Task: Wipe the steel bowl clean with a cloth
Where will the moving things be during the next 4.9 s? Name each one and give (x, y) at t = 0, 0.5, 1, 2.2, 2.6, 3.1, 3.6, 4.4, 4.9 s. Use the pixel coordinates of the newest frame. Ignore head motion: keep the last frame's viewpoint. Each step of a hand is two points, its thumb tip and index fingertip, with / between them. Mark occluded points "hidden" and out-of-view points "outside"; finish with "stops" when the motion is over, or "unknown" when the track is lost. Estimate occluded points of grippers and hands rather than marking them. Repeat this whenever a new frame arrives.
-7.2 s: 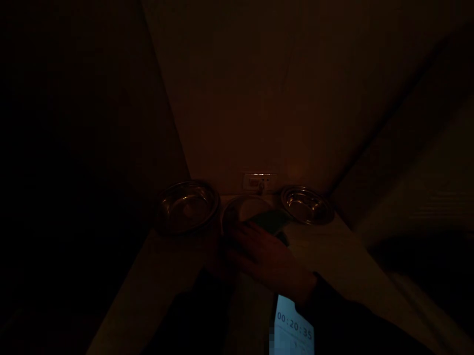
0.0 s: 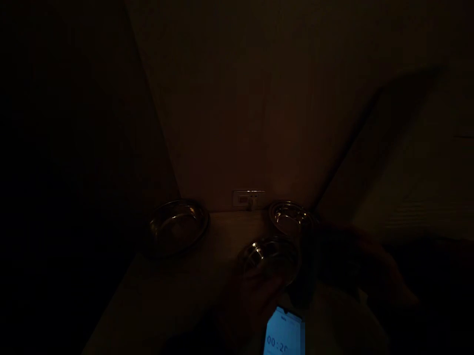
steel bowl: (269, 261) (262, 255) (258, 268) (264, 261) (265, 260) (266, 262) (264, 257) (261, 262) (263, 262)
green cloth: (317, 256) (299, 265) (253, 248) (258, 263) (264, 269) (286, 240) (269, 255) (257, 261) (257, 272)
left hand: (280, 293)/(286, 278) (252, 273)/(259, 260) (250, 255)/(247, 239) (254, 266)/(256, 246) (260, 271)/(252, 251) (232, 241)/(235, 245) (238, 244)/(245, 241) (234, 244)/(238, 245) (234, 246)/(242, 244)
right hand: (346, 236)/(328, 230) (323, 226)/(311, 228) (267, 271)/(246, 266) (279, 281)/(264, 264) (282, 281)/(273, 243) (292, 245)/(285, 228) (270, 252)/(262, 245) (258, 264)/(249, 255) (256, 281)/(247, 289)

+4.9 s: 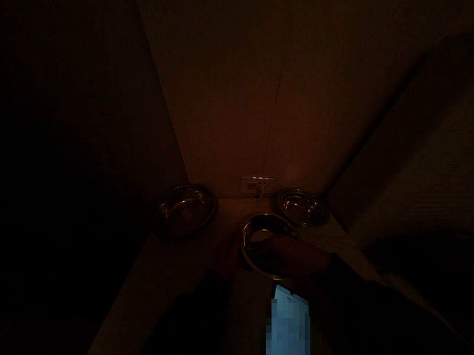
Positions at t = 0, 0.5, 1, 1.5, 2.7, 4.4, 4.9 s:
steel bowl: (270, 247) (267, 241) (273, 244) (270, 240) hidden (261, 253) (262, 253)
green cloth: (264, 255) (256, 244) (256, 231) (252, 239) (244, 252) (253, 268) (263, 253)
left hand: (242, 231)/(249, 229) (242, 229)/(248, 231) (246, 232)/(248, 230) (232, 225)/(252, 235) unknown
right hand: (263, 264)/(254, 271) (252, 246)/(240, 242) (255, 231)/(242, 220) (255, 243)/(236, 235) (240, 257)/(230, 246) (260, 280)/(243, 287) (265, 251)/(257, 251)

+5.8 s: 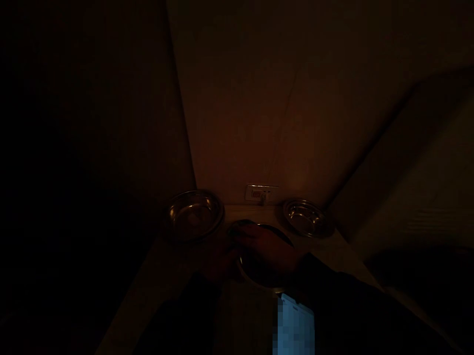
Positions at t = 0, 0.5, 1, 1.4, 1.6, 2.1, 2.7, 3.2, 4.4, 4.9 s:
green cloth: (244, 236) (247, 237) (283, 244) (281, 274) (255, 280) (273, 242) (265, 269) (270, 255) (254, 258) (268, 229)
right hand: (245, 247)/(230, 241) (247, 238)/(237, 233) (284, 242)/(277, 240) (288, 279)/(278, 285) (257, 290)/(240, 278) (272, 241)/(265, 246) (263, 276)/(256, 275) (272, 249)/(268, 251) (252, 261)/(244, 254) (266, 227)/(262, 223)

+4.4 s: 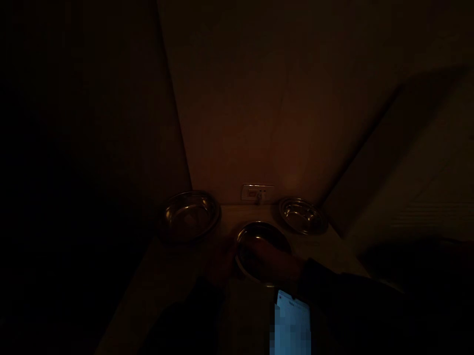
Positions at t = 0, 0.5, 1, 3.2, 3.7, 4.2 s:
green cloth: (250, 256) (264, 228) (240, 244) (275, 246) (267, 242) (255, 255)
right hand: (248, 259)/(241, 253) (262, 226)/(258, 222) (241, 241)/(233, 237) (280, 248)/(273, 252) (271, 244)/(266, 249) (254, 259)/(244, 250)

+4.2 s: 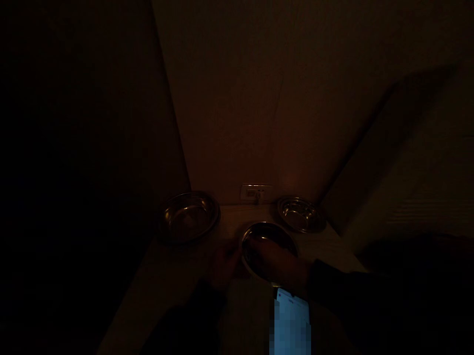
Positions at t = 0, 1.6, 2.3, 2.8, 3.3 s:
green cloth: (255, 254) (240, 244) (272, 263) (262, 249) (264, 233)
right hand: (253, 258)/(243, 249) (243, 250)/(233, 245) (277, 274)/(264, 275) (261, 252)/(252, 245) (263, 243)/(257, 246)

